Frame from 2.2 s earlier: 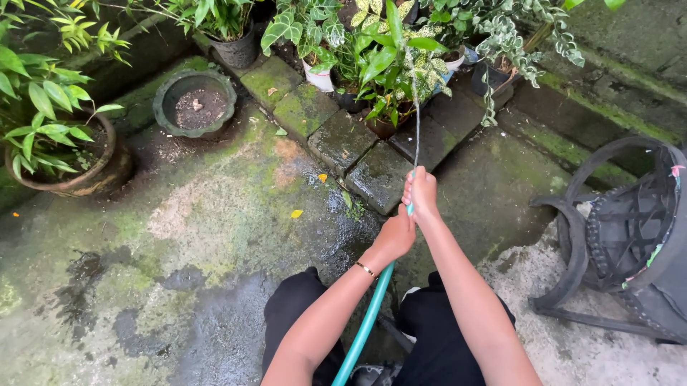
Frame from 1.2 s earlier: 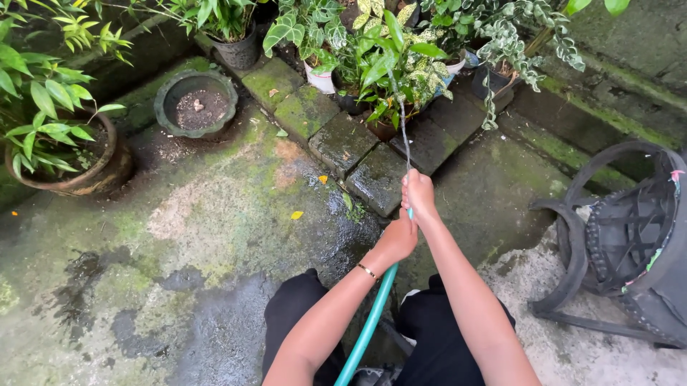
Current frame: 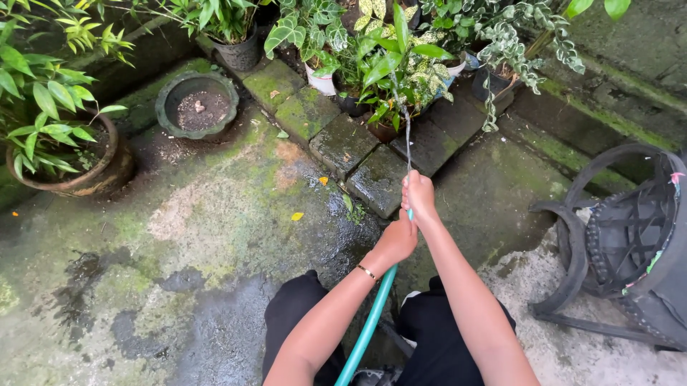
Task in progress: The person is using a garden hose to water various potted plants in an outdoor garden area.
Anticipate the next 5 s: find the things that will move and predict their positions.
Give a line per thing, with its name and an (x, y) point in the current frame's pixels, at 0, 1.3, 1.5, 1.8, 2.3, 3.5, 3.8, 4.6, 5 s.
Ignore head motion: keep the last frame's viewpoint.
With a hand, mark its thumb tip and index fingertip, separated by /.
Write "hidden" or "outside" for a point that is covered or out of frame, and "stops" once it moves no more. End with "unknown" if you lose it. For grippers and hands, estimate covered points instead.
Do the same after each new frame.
left hand: (418, 225)/(407, 218) (415, 229)/(403, 215) (417, 229)/(403, 217) (423, 235)/(403, 220) (440, 241)/(420, 230) (442, 244)/(433, 239) stops
right hand: (409, 176)/(404, 188) (411, 175)/(407, 188) (411, 176)/(406, 189) (408, 179)/(404, 191) (394, 189)/(400, 201) (415, 185)/(417, 198) (412, 185)/(415, 198) (415, 186)/(414, 200) (418, 188)/(416, 202)

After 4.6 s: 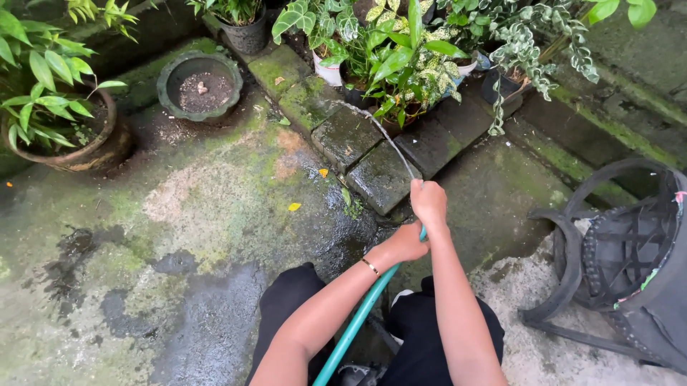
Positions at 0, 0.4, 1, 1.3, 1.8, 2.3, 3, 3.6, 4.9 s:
teal garden hose: (372, 298) (374, 297) (372, 294) (374, 295) (371, 297) (364, 296) (361, 297) (359, 296) (404, 307)
left hand: (439, 247)/(427, 236) (441, 248)/(429, 238) (433, 242)/(422, 229) (436, 245)/(426, 234) (436, 240)/(421, 223) (428, 238)/(411, 216) (421, 231)/(403, 210) (415, 231)/(398, 209) (472, 256)/(464, 247)
right hand: (416, 185)/(413, 199) (419, 188)/(416, 202) (416, 186)/(414, 199) (418, 185)/(415, 198) (421, 182)/(416, 195) (421, 177)/(411, 192) (415, 171)/(405, 184) (407, 170)/(399, 182) (462, 199)/(457, 217)

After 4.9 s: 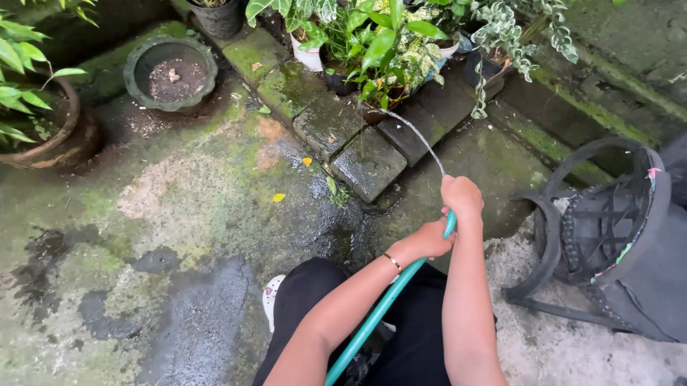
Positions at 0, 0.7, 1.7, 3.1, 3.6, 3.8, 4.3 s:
teal garden hose: (393, 292) (390, 291) (386, 289) (385, 288) (378, 284) (371, 280) (393, 268)
left hand: (458, 239)/(451, 230) (456, 236)/(453, 234) (451, 232)/(449, 231) (448, 230)/(446, 228) (434, 224)/(423, 211) (423, 220)/(406, 201) (420, 224)/(429, 245)
right hand: (447, 182)/(443, 200) (452, 180)/(445, 199) (451, 177)/(443, 194) (447, 175)/(437, 197) (431, 165)/(421, 178) (426, 161)/(418, 174) (444, 150)/(445, 162)

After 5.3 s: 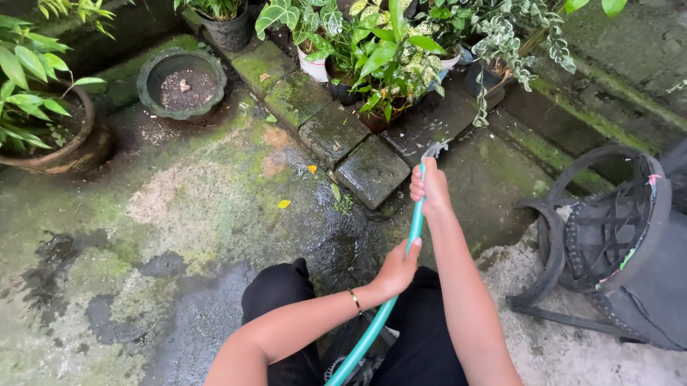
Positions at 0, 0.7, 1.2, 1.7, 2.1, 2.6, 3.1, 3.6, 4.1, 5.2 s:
right hand: (420, 159)/(419, 175) (428, 160)/(427, 175) (433, 160)/(433, 175) (437, 159)/(435, 174) (438, 160)/(436, 175) (436, 160)/(434, 175) (436, 160)/(435, 175) (435, 158)/(432, 175) stops

